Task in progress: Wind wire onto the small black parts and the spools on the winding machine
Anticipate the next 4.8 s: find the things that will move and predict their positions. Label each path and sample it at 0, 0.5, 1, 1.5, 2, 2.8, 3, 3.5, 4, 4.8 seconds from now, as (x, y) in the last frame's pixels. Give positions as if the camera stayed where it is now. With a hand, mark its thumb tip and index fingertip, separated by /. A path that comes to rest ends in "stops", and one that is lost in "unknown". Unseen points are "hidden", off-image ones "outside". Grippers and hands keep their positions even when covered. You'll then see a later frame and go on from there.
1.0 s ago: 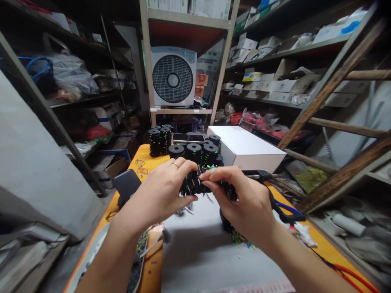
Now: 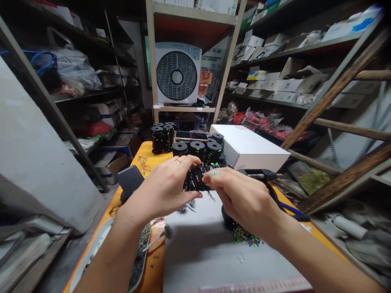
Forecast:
left hand: (197, 191)/(200, 164) (194, 187)/(202, 166) (198, 191)/(203, 164) (199, 195)/(208, 164) (205, 187)/(212, 167) (204, 190)/(209, 168) (204, 188)/(209, 168) (201, 186)/(208, 167) (205, 187)/(208, 168) (205, 188)/(207, 169)
right hand: (217, 186)/(209, 193) (209, 198)/(200, 197) (241, 232)/(219, 220) (247, 255)/(246, 266) (238, 188)/(232, 188) (234, 191)/(223, 194) (229, 194)/(220, 196) (223, 199)/(217, 200) (234, 199)/(223, 196) (233, 197)/(222, 197)

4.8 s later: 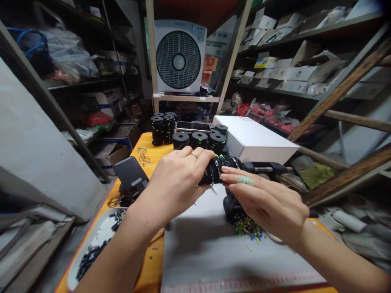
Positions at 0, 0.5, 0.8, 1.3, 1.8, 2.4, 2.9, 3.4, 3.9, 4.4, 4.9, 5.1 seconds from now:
left hand: (208, 181)/(210, 161) (208, 180)/(211, 162) (207, 179)/(210, 160) (204, 183)/(215, 156) (213, 180)/(223, 158) (213, 181)/(221, 155) (212, 182)/(220, 158) (213, 181)/(220, 157) (212, 181)/(224, 156) (217, 180)/(226, 159) (216, 178)/(232, 154) (216, 179)/(233, 157)
right hand: (239, 191)/(227, 191) (231, 196)/(219, 199) (239, 211)/(223, 204) (255, 244)/(255, 253) (248, 181)/(255, 178) (239, 176)/(242, 183) (242, 185)/(235, 196) (235, 188)/(227, 193) (262, 222)/(251, 215) (240, 230)/(237, 236) (264, 212)/(256, 212) (266, 186)/(263, 184)

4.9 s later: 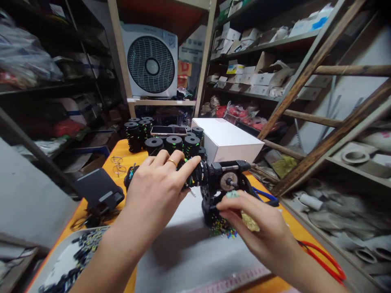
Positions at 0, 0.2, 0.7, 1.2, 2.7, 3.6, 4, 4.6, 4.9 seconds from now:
left hand: (186, 184)/(198, 158) (185, 184)/(200, 161) (187, 184)/(199, 159) (189, 184)/(199, 159) (188, 185)/(199, 161) (186, 184)/(188, 163) (185, 186)/(193, 167) (188, 185)/(194, 166) (186, 185)/(191, 165)
right hand: (229, 212)/(221, 214) (227, 187)/(222, 185) (214, 171)/(209, 169) (212, 172)/(209, 171) (211, 185)/(202, 182) (214, 231)/(210, 238) (214, 223)/(210, 226) (210, 180)/(201, 180) (208, 186)/(200, 184)

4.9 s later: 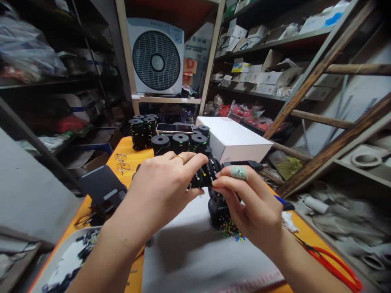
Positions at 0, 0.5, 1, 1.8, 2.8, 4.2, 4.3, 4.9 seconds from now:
left hand: (196, 185)/(202, 164) (196, 186)/(204, 167) (197, 185)/(205, 167) (149, 209)/(165, 155) (155, 193)/(167, 162) (155, 198)/(169, 161) (155, 198)/(169, 162) (155, 198)/(169, 166)
right hand: (222, 186)/(213, 185) (223, 188)/(213, 186) (217, 189)/(211, 185) (234, 213)/(224, 197) (233, 235)/(229, 241) (174, 170)/(174, 180) (175, 171)/(174, 181) (174, 180)/(171, 188)

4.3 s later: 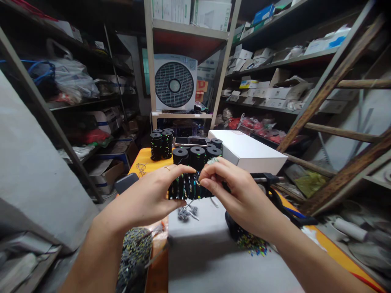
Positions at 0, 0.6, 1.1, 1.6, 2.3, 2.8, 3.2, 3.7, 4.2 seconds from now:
left hand: (184, 201)/(196, 171) (185, 201)/(196, 174) (185, 201)/(196, 173) (184, 200)/(196, 174) (186, 201)/(188, 175) stops
right hand: (204, 178)/(204, 186) (203, 186)/(201, 192) (206, 192)/(198, 195) (206, 199)/(191, 193) (246, 244)/(241, 250) (234, 251)/(229, 260) (207, 190)/(200, 191) (197, 183)/(190, 182) (199, 187)/(192, 189)

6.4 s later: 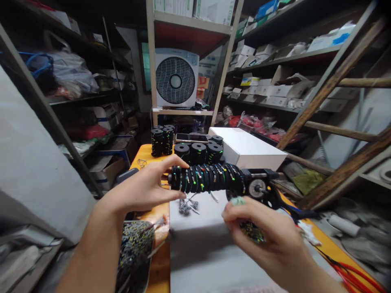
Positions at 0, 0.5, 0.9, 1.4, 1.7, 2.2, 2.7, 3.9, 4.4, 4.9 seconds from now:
left hand: (185, 194)/(191, 171) (186, 195)/(188, 173) (185, 195)/(189, 173) (184, 194)/(188, 172) (182, 194)/(187, 172) (182, 193)/(186, 172) (179, 197)/(178, 172) (178, 195)/(178, 173) stops
right hand: (234, 222)/(229, 226) (202, 177)/(196, 174) (199, 178)/(193, 175) (200, 188)/(191, 193) (192, 194)/(187, 196) (192, 209)/(188, 201) (251, 236)/(249, 245) (245, 241)/(244, 245) (241, 239)/(235, 243) (182, 172)/(179, 175)

